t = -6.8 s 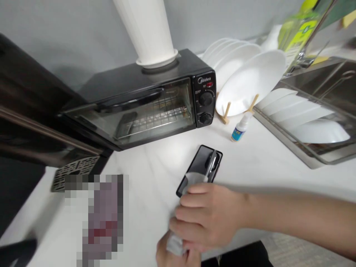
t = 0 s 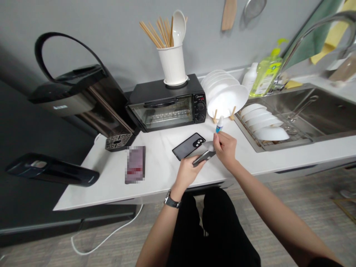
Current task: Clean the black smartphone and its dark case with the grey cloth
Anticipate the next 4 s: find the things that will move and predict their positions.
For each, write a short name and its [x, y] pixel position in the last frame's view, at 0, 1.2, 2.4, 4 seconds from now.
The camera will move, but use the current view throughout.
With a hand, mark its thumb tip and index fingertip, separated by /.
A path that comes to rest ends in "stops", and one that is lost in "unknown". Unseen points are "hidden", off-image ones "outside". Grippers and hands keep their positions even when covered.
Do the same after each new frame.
right hand: [216, 134]/[218, 147] [215, 144]/[213, 149] [210, 148]/[206, 150] [212, 146]/[209, 150]

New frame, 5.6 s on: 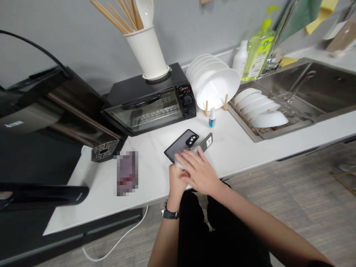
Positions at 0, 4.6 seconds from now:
left hand: [195, 164]/[195, 162] [192, 156]/[194, 160]
right hand: [180, 176]/[178, 156] [174, 148]/[180, 154]

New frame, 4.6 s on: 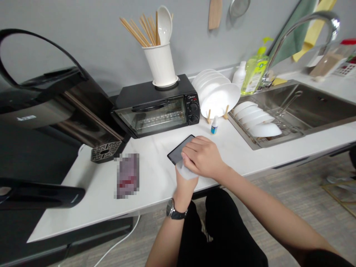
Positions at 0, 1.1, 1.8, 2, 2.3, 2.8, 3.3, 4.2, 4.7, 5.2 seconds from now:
black smartphone: hidden hidden [202, 165] [200, 165] [200, 166] [199, 165] [206, 162] [201, 163] [207, 160] [206, 161]
grey cloth: [186, 171] [189, 168] [212, 160] [210, 158] [210, 157] [208, 162] [193, 172] [214, 156] [196, 171] [191, 169]
left hand: [197, 160]/[198, 164] [197, 162]/[199, 166] [200, 174]/[208, 162] [201, 179]/[207, 165] [195, 180]/[187, 157] [194, 179]/[184, 155] [189, 179]/[184, 157] [194, 178]/[185, 155] [192, 178]/[186, 156] [188, 179]/[186, 157]
right hand: [183, 150]/[187, 156] [184, 160]/[190, 163] [211, 149]/[212, 152] [206, 154]/[208, 154] [211, 166]/[208, 155] [209, 177]/[204, 162] [192, 190]/[189, 172] [208, 171]/[210, 155] [201, 185]/[197, 167] [190, 187]/[187, 170]

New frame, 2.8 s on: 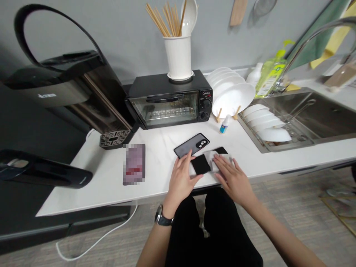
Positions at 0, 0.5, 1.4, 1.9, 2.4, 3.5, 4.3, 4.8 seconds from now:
black smartphone: [207, 161] [213, 158] [209, 159] [215, 157] [214, 158] [218, 157] stops
grey cloth: [216, 159] [200, 167] [222, 154] [203, 167] [199, 164] [200, 161] [201, 167] [199, 160]
right hand: [215, 174]/[212, 159] [198, 184]/[196, 167] [215, 168]/[218, 152] [207, 181]/[205, 163] [196, 181]/[194, 165] [192, 173]/[196, 154] [201, 183]/[200, 164] [189, 181]/[194, 159]

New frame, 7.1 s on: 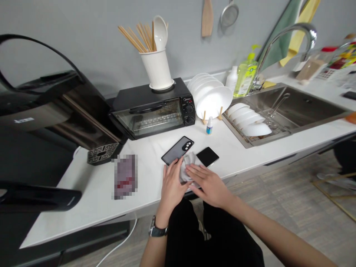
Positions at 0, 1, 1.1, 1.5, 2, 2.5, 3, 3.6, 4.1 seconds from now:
black smartphone: [204, 158] [197, 164] [197, 164] [200, 161] [204, 159] [179, 151] [182, 147] [182, 150] [183, 155]
dark phone case: [178, 151] [178, 151] [178, 151] [178, 151] [178, 151] [178, 151] [180, 148] [180, 152] [172, 156]
grey cloth: [189, 166] [209, 151] [210, 150] [217, 150] [225, 157] [215, 156] [199, 141] [198, 143] [200, 151]
left hand: [190, 178]/[184, 157] [191, 177]/[184, 157] [191, 176]/[183, 156] [191, 176]/[185, 157] [207, 169]/[202, 150] [180, 158]/[176, 147] [184, 156]/[182, 143] [174, 161]/[174, 157] [174, 165]/[174, 162]
right hand: [193, 180]/[189, 164] [202, 167]/[203, 153] [200, 167]/[202, 152] [217, 160]/[211, 152] [229, 154]/[224, 150] [216, 152]/[212, 150] [192, 142]/[192, 141] [194, 138]/[192, 137] [191, 144]/[192, 146]

